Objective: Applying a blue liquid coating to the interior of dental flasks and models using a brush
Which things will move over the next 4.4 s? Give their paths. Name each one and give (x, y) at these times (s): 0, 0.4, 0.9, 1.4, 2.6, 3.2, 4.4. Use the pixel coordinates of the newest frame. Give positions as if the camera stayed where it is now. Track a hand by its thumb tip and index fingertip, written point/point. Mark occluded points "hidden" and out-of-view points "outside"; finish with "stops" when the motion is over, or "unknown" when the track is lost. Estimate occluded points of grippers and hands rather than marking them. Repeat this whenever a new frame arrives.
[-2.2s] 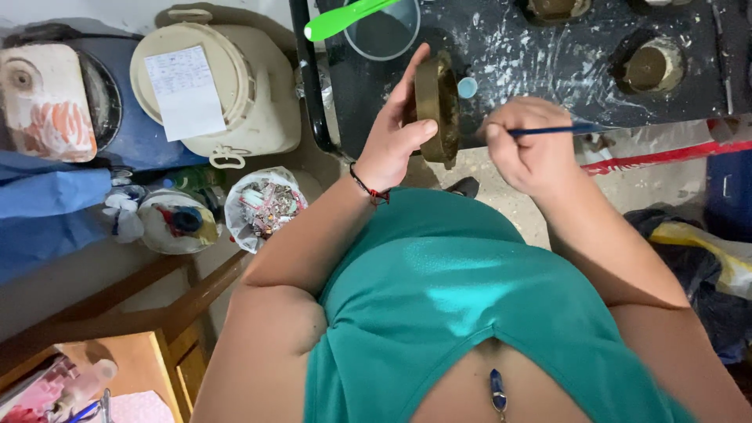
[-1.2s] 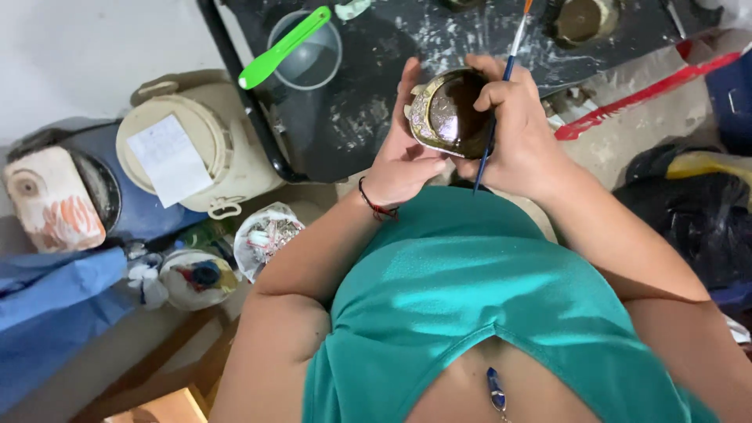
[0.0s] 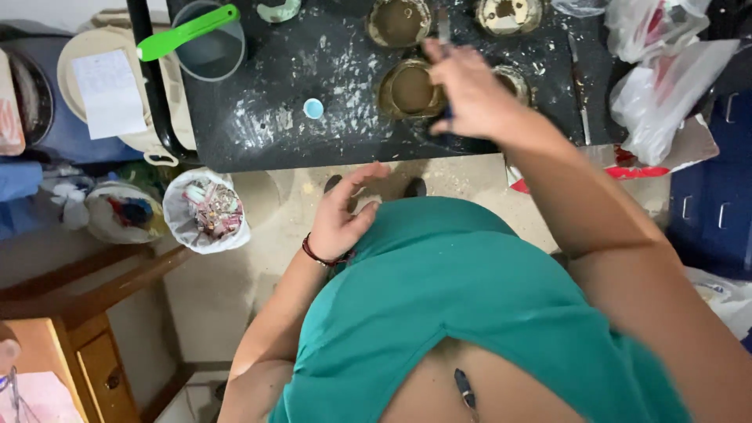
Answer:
blue-handled paintbrush: (447, 76) (508, 95) (349, 108) (323, 138) (276, 155) (235, 172) (315, 132)
brass dental flask: (509, 86) (485, 104) (277, 127) (257, 123) (278, 137) (300, 138) (274, 134)
left hand: (373, 202)/(378, 170) (380, 184)/(387, 149) (208, 147)/(257, 85) (179, 107)/(256, 106) (224, 132)/(242, 118) (276, 157)/(242, 118) (206, 113)/(247, 114)
right hand: (433, 138)/(439, 97) (481, 137)/(499, 92) (329, 112)/(320, 67) (308, 127)/(308, 126) (242, 142)/(247, 141) (191, 167)/(213, 173) (299, 123)/(299, 122)

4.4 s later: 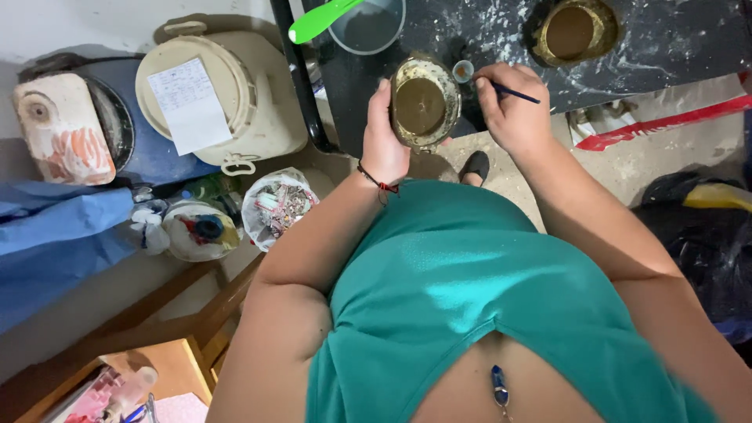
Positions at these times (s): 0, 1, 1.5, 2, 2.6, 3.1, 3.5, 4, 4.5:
blue-handled paintbrush: (499, 87) (506, 112) (512, 128) (522, 113) (502, 126) (496, 116) (534, 65) (503, 83) (527, 118)
brass dental flask: (423, 105) (436, 106) (437, 109) (442, 109) (444, 109) (446, 109) (412, 99) (418, 87) (428, 92)
left hand: (385, 84)/(423, 80) (406, 82)/(436, 61) (405, 81)/(443, 73) (409, 81)/(447, 73) (414, 80)/(457, 72) (419, 79)/(460, 84) (376, 83)/(402, 55) (408, 115)/(393, 47) (437, 133)/(409, 52)
right hand: (481, 80)/(476, 81) (474, 109)/(468, 130) (487, 114)/(472, 113) (494, 105)/(483, 126) (455, 130)/(446, 130) (464, 116)/(461, 128) (512, 56)/(507, 58) (484, 79)/(478, 81) (484, 98)/(478, 112)

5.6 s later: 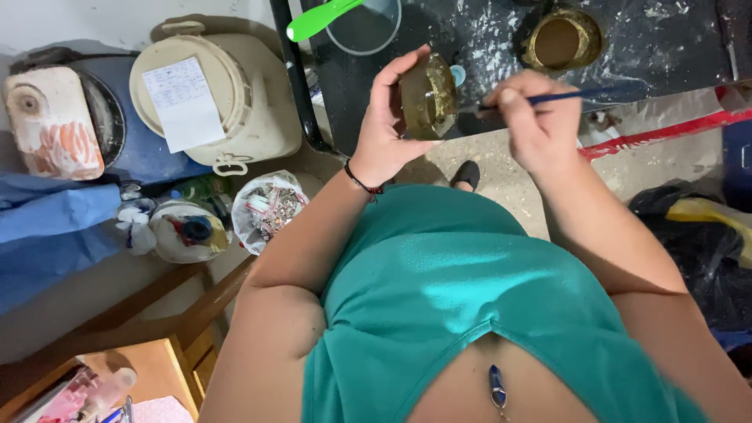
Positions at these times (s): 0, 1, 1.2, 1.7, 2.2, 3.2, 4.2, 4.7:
blue-handled paintbrush: (535, 100) (470, 92) (519, 67) (500, 78) (498, 79) (508, 105) (517, 109) (545, 95)
brass dental flask: (427, 96) (422, 125) (408, 91) (419, 87) (423, 89) (431, 97) (428, 87) (424, 86)
left hand: (448, 134)/(415, 59) (390, 115)/(424, 90) (382, 101)/(401, 73) (401, 104)/(402, 66) (404, 105)/(410, 66) (416, 112)/(421, 66) (426, 124)/(414, 50) (428, 131)/(403, 50)
right hand: (503, 85)/(487, 98) (448, 154)/(445, 107) (501, 62)/(491, 25) (483, 73)/(480, 76) (482, 68)/(476, 76) (468, 94)/(475, 111) (481, 94)/(475, 105) (510, 85)/(493, 88)

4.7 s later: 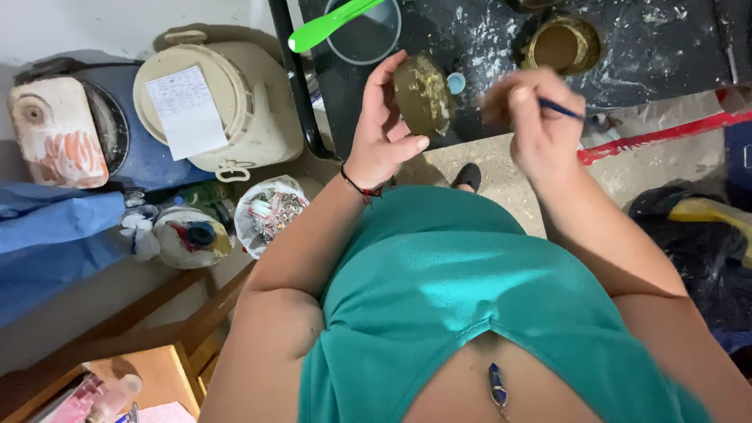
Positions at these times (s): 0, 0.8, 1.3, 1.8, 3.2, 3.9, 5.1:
blue-handled paintbrush: (543, 103) (499, 45) (495, 92) (507, 120) (520, 128) (537, 143) (699, 21)
brass dental flask: (423, 95) (416, 116) (418, 113) (426, 114) (426, 110) (424, 106) (675, 35)
left hand: (428, 139)/(402, 60) (389, 112)/(414, 88) (389, 103)/(406, 87) (403, 98)/(420, 92) (412, 114)/(417, 71) (396, 105)/(416, 71) (559, 127)/(567, 86)
right hand: (508, 95)/(491, 97) (480, 108)/(470, 66) (475, 84)/(473, 86) (475, 99)/(478, 119) (486, 106)/(481, 128) (504, 117)/(489, 131) (638, 81)/(686, 11)

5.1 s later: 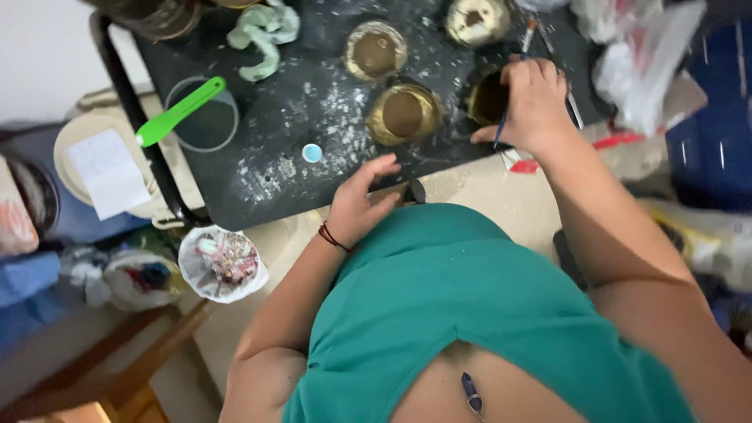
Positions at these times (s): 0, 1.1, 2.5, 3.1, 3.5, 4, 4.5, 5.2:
blue-handled paintbrush: (513, 85) (318, 136) (327, 178) (264, 245) (290, 236) (305, 239) (326, 176) (264, 252)
brass dental flask: (496, 98) (475, 109) stops
brass dental flask: (376, 52) (275, 186) (291, 180) (307, 184) (317, 178) (315, 176) (301, 173) (303, 186)
left hand: (396, 192)/(394, 157) (171, 214)/(224, 163) (207, 185)/(252, 176) (231, 194)/(275, 184) (279, 205)/(247, 178) (282, 202)/(249, 174) (294, 217)/(234, 176) (265, 222)/(261, 196)
right hand: (475, 138)/(503, 75) (293, 152)/(306, 166) (310, 171)/(305, 166) (225, 231)/(234, 225) (261, 239)/(266, 239) (274, 241)/(283, 241) (313, 169)/(311, 166) (241, 243)/(241, 238)

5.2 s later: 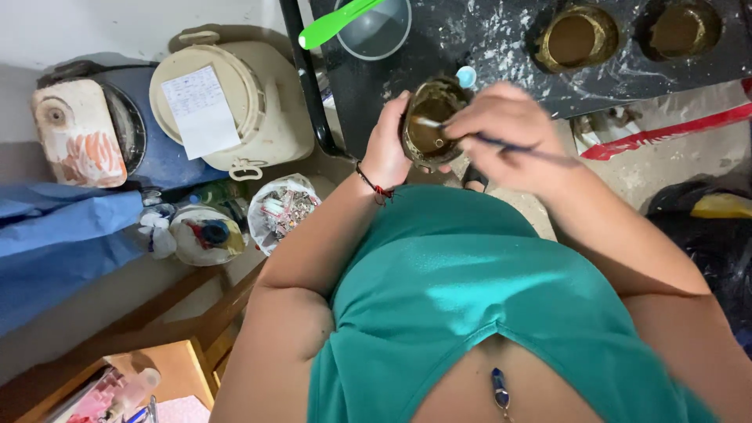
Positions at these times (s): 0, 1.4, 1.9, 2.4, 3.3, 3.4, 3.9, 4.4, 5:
blue-handled paintbrush: (493, 141) (506, 91) (556, 76) (478, 149) (486, 117) (490, 113) (563, 53) (502, 77) (508, 109)
brass dental flask: (436, 122) (425, 110) (428, 111) (433, 115) (434, 118) (434, 119) (429, 109) (422, 82) (425, 85)
left hand: (437, 136)/(434, 108) (395, 103)/(402, 88) (425, 124)/(401, 89) (432, 131)/(409, 89) (410, 97)/(424, 96) (409, 90)/(427, 103) (397, 84)/(430, 96) (417, 104)/(401, 45) (436, 125)/(408, 50)
right hand: (473, 128)/(459, 128) (488, 82)/(483, 82) (520, 69)/(511, 76) (449, 142)/(437, 138) (448, 130)/(441, 135) (453, 123)/(453, 135) (522, 48)/(510, 59) (486, 74)/(482, 76) (479, 88)/(479, 105)

